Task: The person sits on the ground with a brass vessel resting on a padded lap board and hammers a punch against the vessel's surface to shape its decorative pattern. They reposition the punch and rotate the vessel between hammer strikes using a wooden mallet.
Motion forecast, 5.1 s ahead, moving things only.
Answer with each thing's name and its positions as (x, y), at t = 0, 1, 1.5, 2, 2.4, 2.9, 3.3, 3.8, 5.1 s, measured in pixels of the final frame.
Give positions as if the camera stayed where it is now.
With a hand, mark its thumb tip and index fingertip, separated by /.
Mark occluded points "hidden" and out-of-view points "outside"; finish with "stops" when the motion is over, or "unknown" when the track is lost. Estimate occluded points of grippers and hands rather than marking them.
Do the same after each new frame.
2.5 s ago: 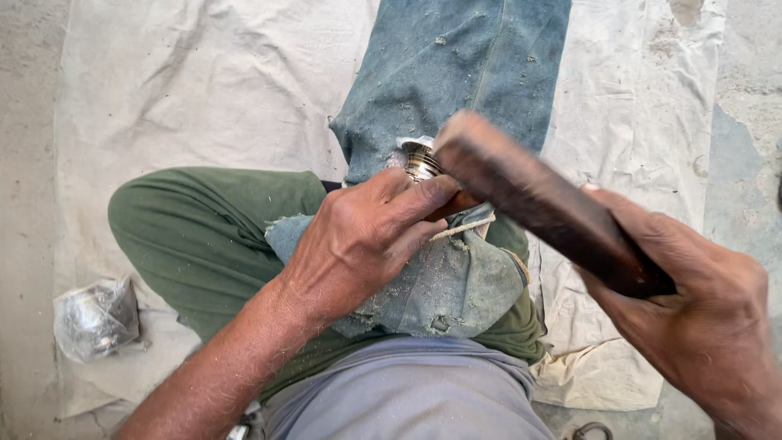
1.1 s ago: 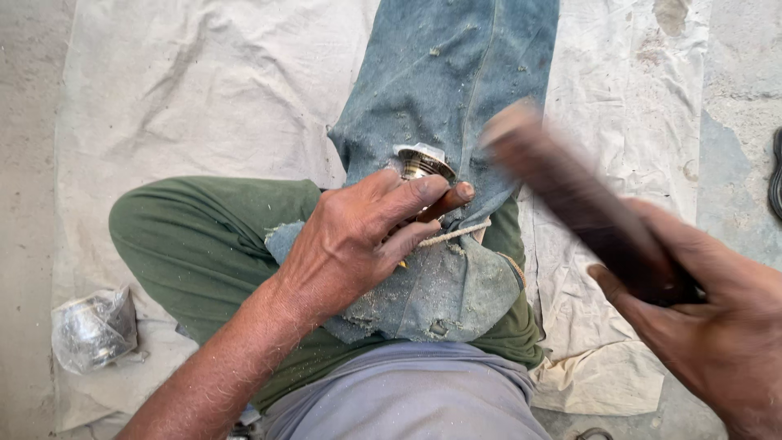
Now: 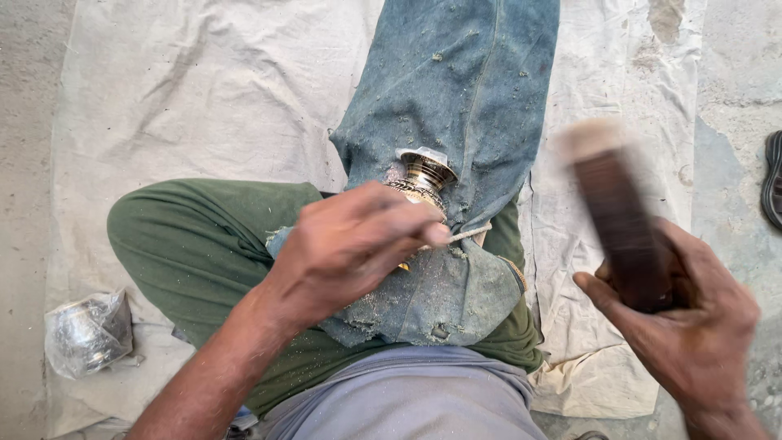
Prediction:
dark wooden mallet stick: (621, 226) (653, 135) (646, 171) (591, 154) (634, 116) (672, 119) (546, 192) (553, 194) (683, 128)
rusty brown punch: (430, 235) (402, 202) (407, 203) (372, 198) (386, 202) (383, 205) (381, 209) (381, 209) (368, 180)
left hand: (424, 238)/(434, 211) (402, 232)/(406, 177) (399, 233)/(405, 180) (385, 233)/(377, 182) (386, 240)/(389, 183) (381, 241)/(390, 186) (383, 237)/(388, 187) (378, 238)/(390, 187) (374, 214)/(370, 159)
right hand: (596, 286)/(625, 249) (634, 223)/(636, 186) (619, 251)/(617, 208) (632, 223)/(644, 184) (614, 222)/(601, 186) (591, 206)/(601, 161) (604, 227)/(599, 197) (593, 234)/(603, 193) (587, 224)/(601, 196)

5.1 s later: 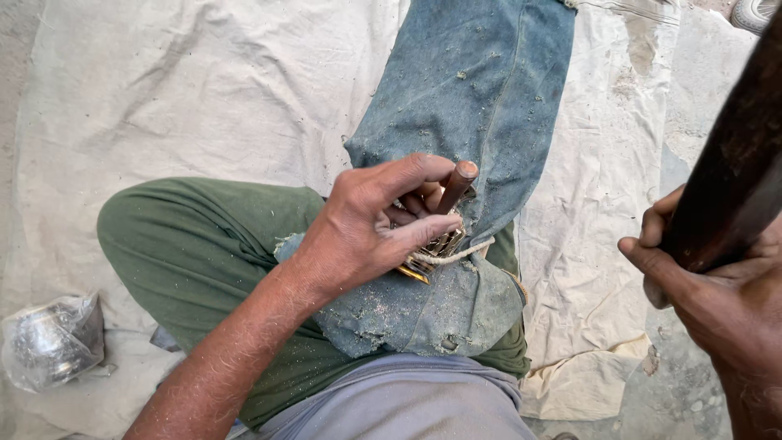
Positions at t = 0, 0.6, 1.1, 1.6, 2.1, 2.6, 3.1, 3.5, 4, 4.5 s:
dark wooden mallet stick: (739, 165) (614, 109) (692, 104) (576, 148) (533, 141) (528, 149) (740, 133) (620, 202) (612, 183) (671, 179)
rusty brown punch: (453, 191) (442, 178) (452, 178) (461, 183) (467, 190) (466, 194) (484, 182) (489, 190) stops
left hand: (453, 225)/(461, 170) (452, 212)/(443, 158) (456, 211)/(448, 157) (462, 217)/(460, 159) (462, 223)/(470, 162) (459, 227)/(470, 166) (471, 218)/(491, 163) (472, 223)/(501, 168) (473, 224)/(504, 170) (469, 225)/(505, 173)
right hand: (634, 244)/(653, 220) (648, 176)/(662, 132) (649, 183)/(660, 143) (659, 199)/(648, 168) (600, 192)/(616, 163) (593, 199)/(609, 169) (642, 215)/(667, 181) (636, 244)/(650, 217) (612, 226)/(626, 199) (617, 229)/(635, 207)

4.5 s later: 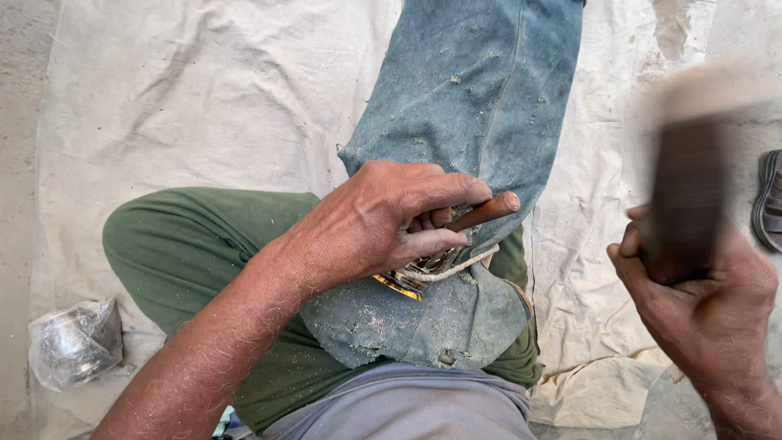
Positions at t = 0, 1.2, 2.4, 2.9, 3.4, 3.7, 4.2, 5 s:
dark wooden mallet stick: (687, 196) (634, 218) (642, 338) (631, 355) (519, 257) (513, 253) (532, 254) (694, 217)
rusty brown punch: (481, 214) (474, 215) (503, 270) (482, 215) (375, 221) (369, 220) (372, 254) (413, 205)
engraved brass vessel: (426, 259) (426, 259) (426, 259) (426, 259) (414, 252) (407, 244) (411, 242) (430, 243)
left hand: (463, 247)/(499, 195) (457, 247)/(491, 189) (470, 265)/(521, 265) (457, 247)/(495, 220) (375, 249)/(387, 199) (363, 255)/(379, 205) (369, 278)/(385, 234) (419, 245)/(422, 183)
right hand: (626, 247)/(647, 225) (639, 259)/(658, 233) (534, 355)/(557, 345) (522, 357)/(544, 338) (458, 315)/(469, 282) (453, 310)/(470, 284) (475, 307)/(491, 277) (578, 267)/(602, 231)

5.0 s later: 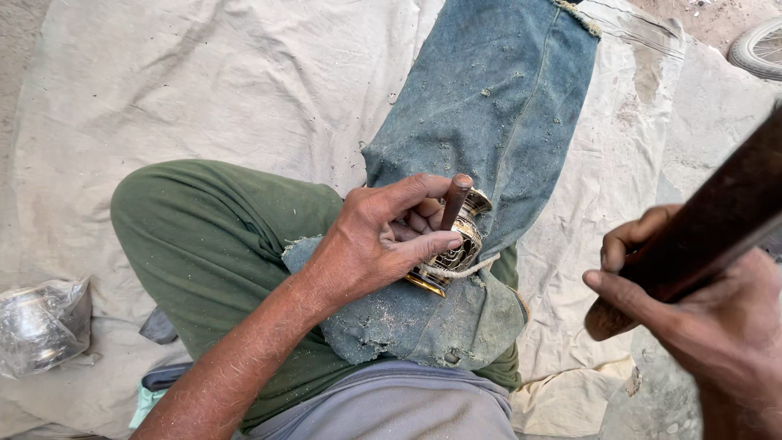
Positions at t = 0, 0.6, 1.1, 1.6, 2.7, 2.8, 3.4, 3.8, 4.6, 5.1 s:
dark wooden mallet stick: (703, 238) (642, 204) (619, 234) (726, 283) (594, 192) (595, 239) (600, 232) (684, 199) (661, 205) (622, 205)
rusty brown punch: (452, 205) (465, 218) (470, 229) (465, 221) (460, 225) (461, 228) (468, 227) (454, 216) (454, 224) (474, 235)
left hand: (454, 244)/(463, 186) (459, 256)/(475, 195) (464, 257)/(480, 202) (475, 253)/(471, 208) (468, 244)/(461, 207) (467, 246)/(463, 207) (470, 249)/(472, 205) (467, 246)/(461, 197) (466, 246)/(467, 200) (471, 257)/(484, 216)
right hand: (594, 276)/(617, 246) (654, 255)/(662, 215) (662, 257)/(666, 221) (648, 280)/(692, 212) (611, 267)/(624, 206) (618, 268)/(625, 204) (635, 283)/(639, 219) (637, 281)/(661, 216) (626, 254)/(646, 214) (583, 306)/(616, 260)

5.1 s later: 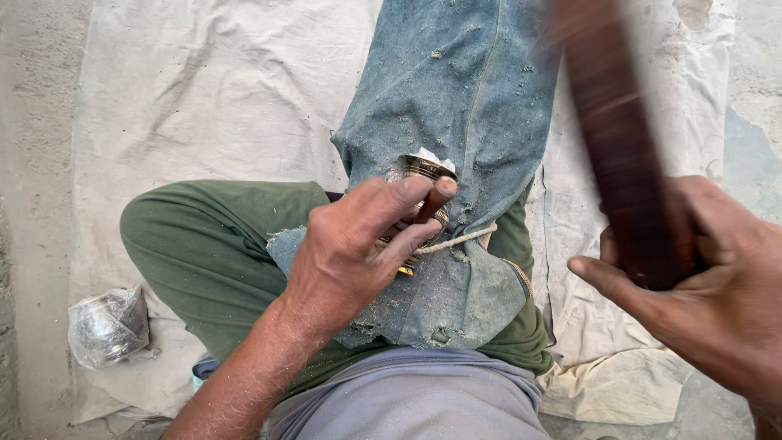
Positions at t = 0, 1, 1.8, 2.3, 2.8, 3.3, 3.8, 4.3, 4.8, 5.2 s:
dark wooden mallet stick: (617, 147) (516, 178) (580, 123) (641, 156) (737, 110) (616, 194) (638, 155) (666, 169) outside (636, 78)
rusty brown punch: (433, 203) (441, 205) (420, 198) (420, 188) (432, 193) (428, 198) (425, 194) (424, 202) (419, 158) (421, 153)
left hand: (436, 227)/(438, 181) (435, 230)/(440, 187) (429, 231)/(432, 179) (423, 228)/(426, 165) (426, 231)/(429, 175) (426, 232)/(432, 169) (426, 230)/(429, 170) (419, 237)/(430, 183) (426, 198)/(423, 133) (430, 190)/(411, 123)
right hand: (582, 270)/(617, 213) (617, 263)/(624, 228) (566, 251)/(611, 202) (674, 220)/(685, 184) (723, 192)/(709, 176) (700, 235)/(675, 195) (673, 198)/(649, 179) (665, 231)/(685, 174) (672, 222)/(697, 166) (672, 165)/(681, 114)

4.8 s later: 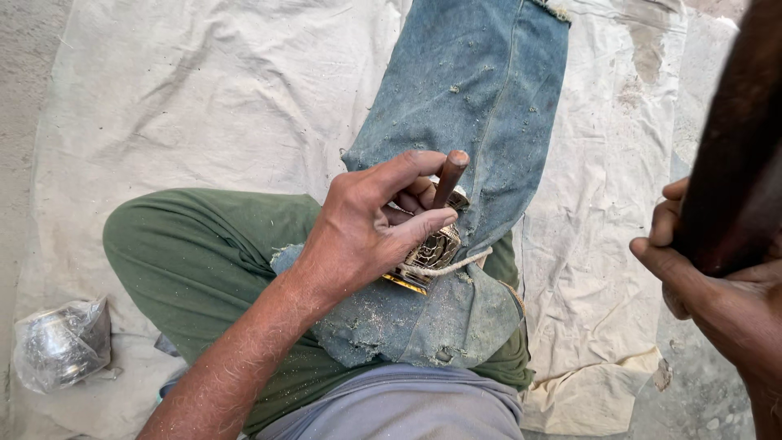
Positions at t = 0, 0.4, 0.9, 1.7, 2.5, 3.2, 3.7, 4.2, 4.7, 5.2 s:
dark wooden mallet stick: (743, 153) (625, 127) (600, 114) (584, 169) (638, 85) (544, 162) (606, 95) (724, 107) (715, 140) (612, 227)
rusty brown punch: (446, 183) (445, 179) (447, 180) (448, 187) (452, 184) (449, 193) (446, 184) (460, 184) (482, 192) (505, 201)
left hand: (449, 221)/(453, 161) (451, 214)/(439, 151) (453, 217)/(443, 163) (454, 218)/(445, 157) (455, 218)/(448, 159) (454, 222)/(448, 158) (451, 222)/(449, 162) (460, 218)/(458, 154) (477, 227)/(489, 163) (490, 233)/(515, 188)
right hand: (649, 251)/(671, 205) (653, 203)/(662, 161) (624, 183)/(609, 146) (643, 196)/(633, 168) (597, 170)/(601, 131) (607, 192)/(598, 166) (587, 180)/(607, 143) (650, 186)/(685, 133) (650, 203)/(672, 170) (592, 299)/(617, 223)

